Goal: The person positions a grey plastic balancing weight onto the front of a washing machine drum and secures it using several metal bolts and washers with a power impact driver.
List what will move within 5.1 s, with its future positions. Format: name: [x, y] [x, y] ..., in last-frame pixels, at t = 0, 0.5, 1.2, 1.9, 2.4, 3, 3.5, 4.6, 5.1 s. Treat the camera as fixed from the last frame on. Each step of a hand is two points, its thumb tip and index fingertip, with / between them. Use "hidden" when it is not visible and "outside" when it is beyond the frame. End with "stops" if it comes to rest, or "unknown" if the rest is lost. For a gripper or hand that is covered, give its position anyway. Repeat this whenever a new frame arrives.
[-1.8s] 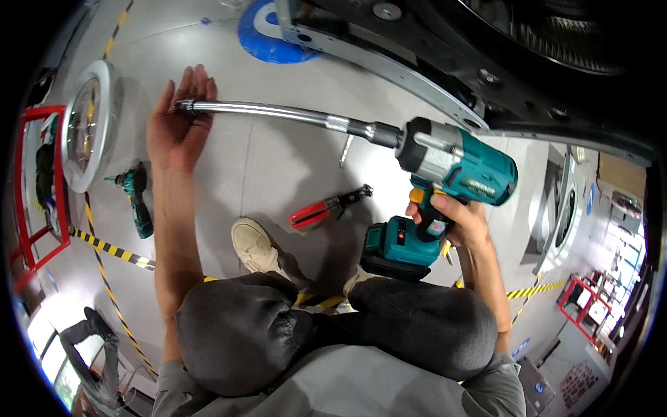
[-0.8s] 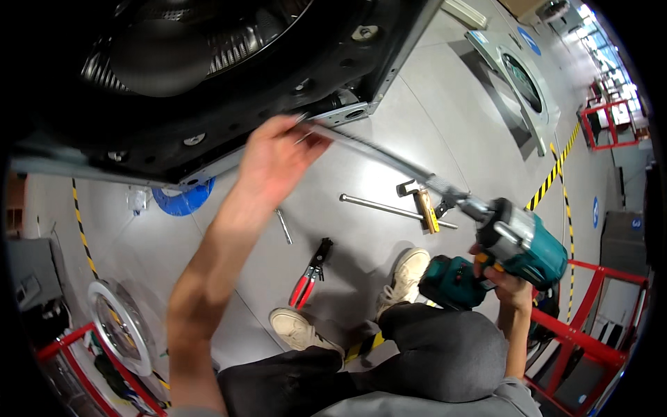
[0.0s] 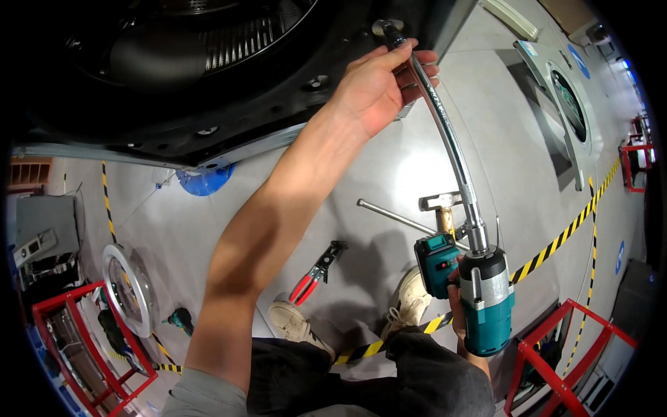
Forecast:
teal cordless impact driver with long socket extension: [482, 284] [473, 287] [473, 277] [492, 284] [509, 309] [481, 281] [461, 276] [393, 279] [374, 284]
left hand: [405, 46]/[418, 46] [394, 63]/[418, 79] [320, 116]/[338, 119] [335, 115]/[353, 114] [332, 90]/[356, 85] [403, 246]/[404, 198] [331, 118]/[338, 117] [326, 94]/[340, 94] [322, 92]/[338, 90]
right hand: [454, 285]/[462, 263] [445, 288]/[453, 276] [446, 277]/[454, 260] [452, 283]/[469, 261] [472, 316]/[488, 282] [496, 286]/[485, 252] [445, 288]/[453, 257] [392, 287]/[396, 273] [384, 286]/[392, 257]

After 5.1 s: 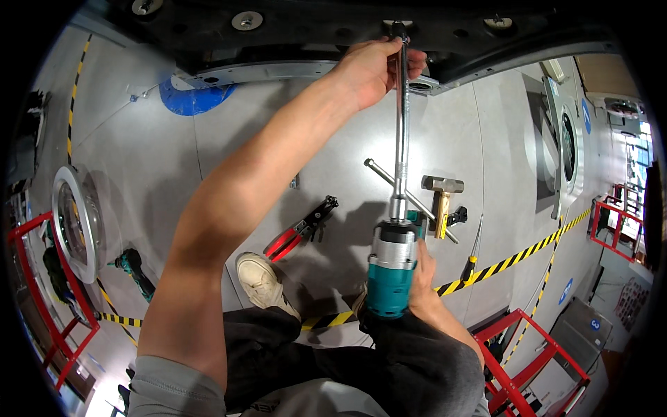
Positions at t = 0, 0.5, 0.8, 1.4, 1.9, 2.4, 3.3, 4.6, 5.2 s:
teal cordless impact driver with long socket extension: [395, 252] [403, 245] [400, 243] [403, 239] [407, 239] [412, 240] [397, 236] [389, 233] [397, 240]
left hand: [398, 39]/[412, 45] [396, 38]/[414, 45] [367, 45]/[381, 54] [360, 40]/[371, 46] [360, 40]/[370, 45] [360, 39]/[370, 44] [379, 41]/[393, 50] [392, 33]/[411, 47] [394, 40]/[409, 53]
right hand: [395, 255]/[407, 227] [412, 242]/[420, 218] [400, 242]/[415, 218] [395, 240]/[412, 219] [397, 240]/[413, 220] [395, 239]/[417, 216] [391, 236]/[411, 211] [386, 231]/[411, 207] [390, 236]/[414, 211]

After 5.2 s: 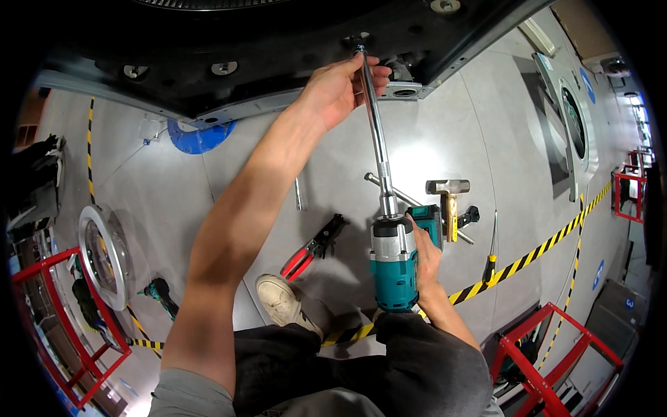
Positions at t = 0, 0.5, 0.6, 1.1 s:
teal cordless impact driver with long socket extension: [394, 247] [429, 261] [445, 263] [500, 279]
left hand: [358, 54]/[377, 63] [361, 69]/[371, 80] [354, 54]/[360, 63] [350, 33]/[362, 37]
right hand: [392, 245]/[410, 217] [424, 266]/[431, 244] [448, 268]/[445, 252] [478, 283]/[481, 276]

